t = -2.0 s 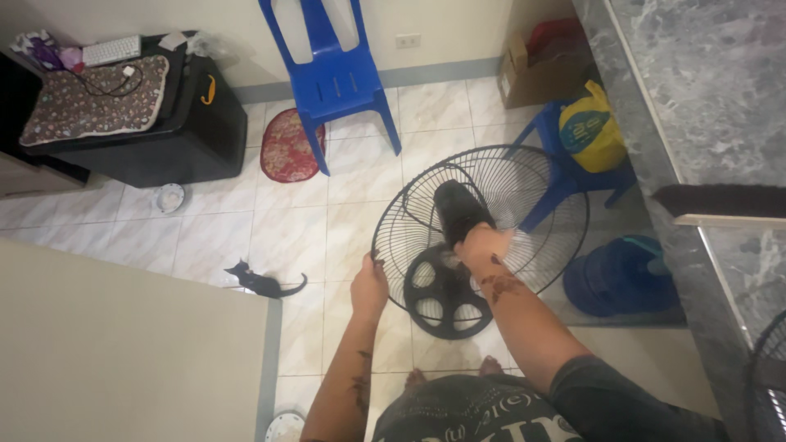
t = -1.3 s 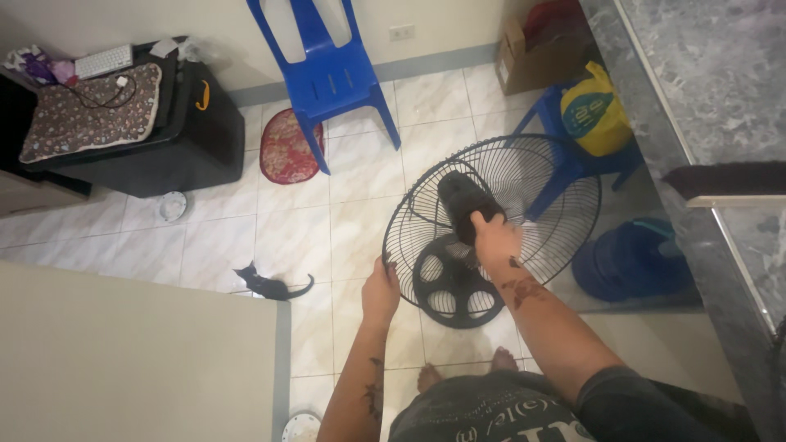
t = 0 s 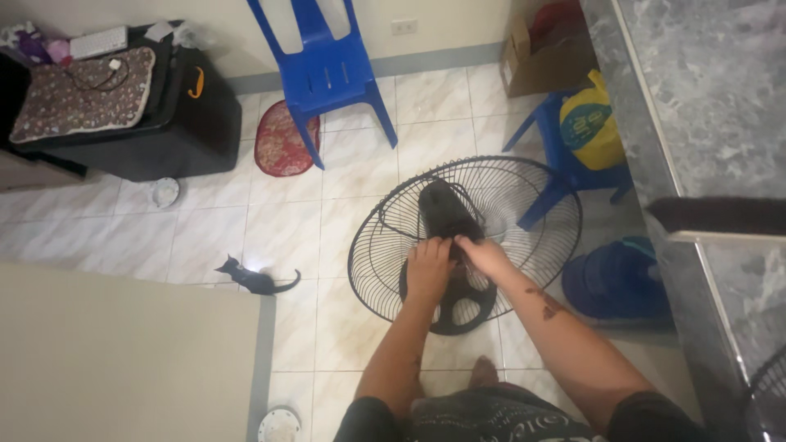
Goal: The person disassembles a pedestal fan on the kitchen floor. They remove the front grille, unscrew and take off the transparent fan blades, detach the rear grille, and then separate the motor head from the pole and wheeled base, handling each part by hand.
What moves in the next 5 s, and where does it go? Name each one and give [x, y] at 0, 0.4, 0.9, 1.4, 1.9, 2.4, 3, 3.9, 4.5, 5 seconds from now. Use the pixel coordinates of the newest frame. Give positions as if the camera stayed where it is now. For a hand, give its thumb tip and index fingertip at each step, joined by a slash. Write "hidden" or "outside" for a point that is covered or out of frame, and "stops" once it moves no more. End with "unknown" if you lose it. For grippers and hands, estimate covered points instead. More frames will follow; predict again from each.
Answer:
left hand: [454, 262]/[449, 238] [451, 256]/[445, 238] [422, 253]/[407, 241] [380, 214]/[383, 191] [381, 215]/[386, 187] [380, 218]/[383, 194] stops
right hand: [460, 236]/[469, 261] [451, 238]/[473, 243] [452, 238]/[475, 236] [454, 231]/[483, 221] [453, 250]/[449, 241] [472, 230]/[479, 232] [451, 260]/[449, 244] [459, 246]/[466, 233] [476, 232]/[468, 239] [456, 253]/[457, 236]

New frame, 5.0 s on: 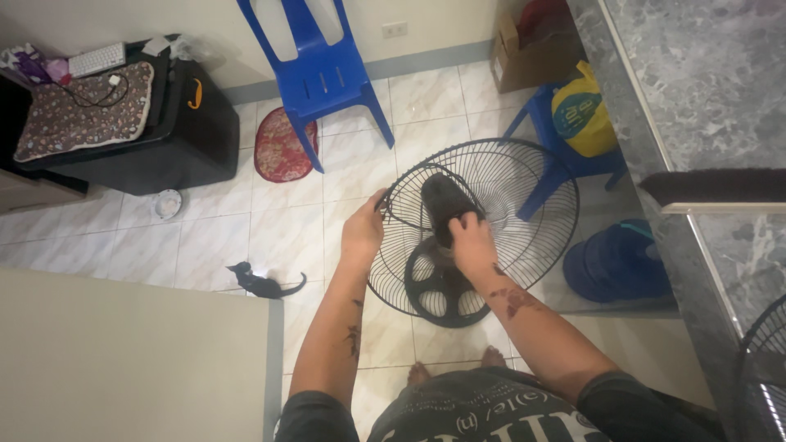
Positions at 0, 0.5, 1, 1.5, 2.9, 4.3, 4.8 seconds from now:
right hand: [454, 241]/[454, 225] [467, 221]/[467, 226] [452, 238]/[457, 220] [464, 225]/[469, 228] [454, 244]/[449, 231] [445, 248]/[441, 233] [462, 226]/[466, 230]

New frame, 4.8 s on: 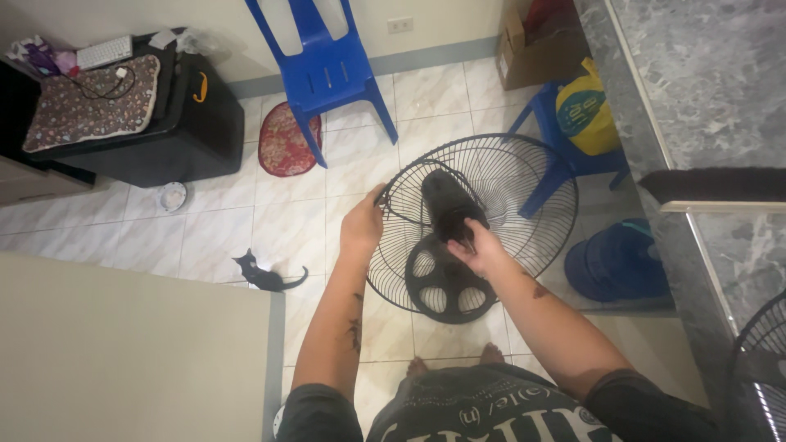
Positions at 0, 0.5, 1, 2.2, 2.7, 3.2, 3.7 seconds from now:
black plastic grille lock nut: [461, 225] [461, 227] [461, 224] [462, 226] [461, 226] [462, 226] [467, 243]
right hand: [464, 221]/[468, 225] [452, 243]/[447, 225] [478, 223]/[470, 229] [456, 227]/[472, 216] [454, 231]/[459, 214] [456, 228]/[473, 212] [463, 253]/[466, 233]

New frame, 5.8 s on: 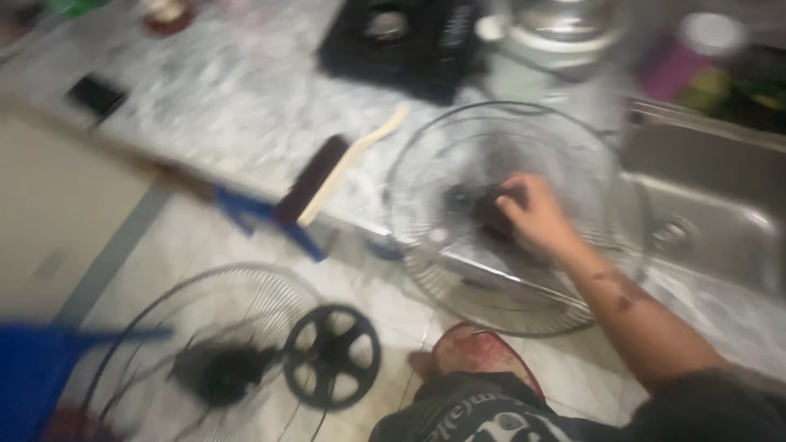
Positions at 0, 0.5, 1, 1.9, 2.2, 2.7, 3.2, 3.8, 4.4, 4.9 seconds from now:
black wire rear fan grille: [215, 363] [218, 401] [227, 383] [238, 391] [250, 391] [262, 398] [261, 402] [265, 412] [268, 429] [212, 413]
left hand: [135, 424]/[115, 404] outside outside outside outside outside outside outside outside outside
right hand: [500, 199]/[507, 181] [247, 305]/[225, 285] [254, 274]/[251, 276] [262, 275]/[263, 276] [274, 276]/[273, 278] [157, 300]/[152, 299] [121, 413]/[131, 421] [108, 405]/[117, 400] [196, 362]/[190, 362] [179, 264]/[208, 287]

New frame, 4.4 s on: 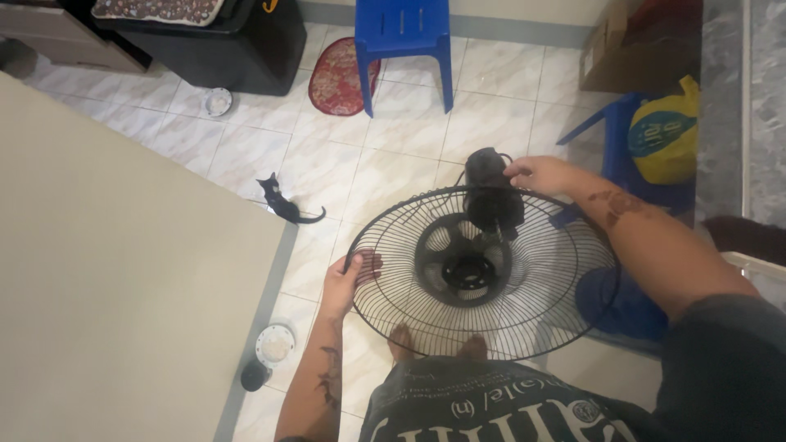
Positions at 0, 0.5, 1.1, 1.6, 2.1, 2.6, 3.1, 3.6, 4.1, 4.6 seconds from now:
black wire rear fan grille: [474, 273] [487, 220] [504, 212] [555, 143] [533, 246] [513, 209] [535, 207] [675, 307] outside outside
left hand: [357, 255]/[370, 253] [356, 215]/[373, 216] [379, 210]/[400, 222] [360, 183]/[415, 203] [396, 181]/[409, 189] [387, 178]/[397, 165] [410, 171]/[422, 158] [623, 196]/[643, 190] outside outside
right hand: [513, 182]/[506, 173] [675, 158]/[619, 181] [653, 273]/[653, 242] [784, 296]/outside outside/[755, 219] [693, 230]/[679, 236] [755, 254]/[740, 261] outside outside outside

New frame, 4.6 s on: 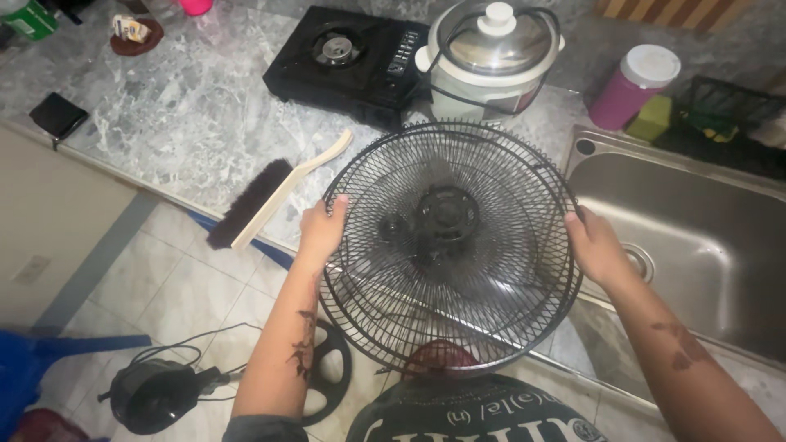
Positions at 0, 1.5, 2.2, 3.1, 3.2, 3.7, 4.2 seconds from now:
black wire rear fan grille: [450, 237] [431, 224] stops
black fan motor head on pedestal: [154, 394] [154, 394] [154, 394] [150, 421] [145, 422] [143, 412] [145, 415]
left hand: [345, 198]/[329, 205] outside outside [123, 435]/[148, 441] [122, 424]/[149, 421] [132, 414]/[143, 421] [111, 439]/[161, 417]
right hand: [571, 215]/[571, 213] [216, 381]/[203, 356] [169, 383]/[189, 372] [133, 428]/[156, 407] [136, 431]/[158, 417] [153, 415]/[156, 396] [129, 398]/[155, 402]

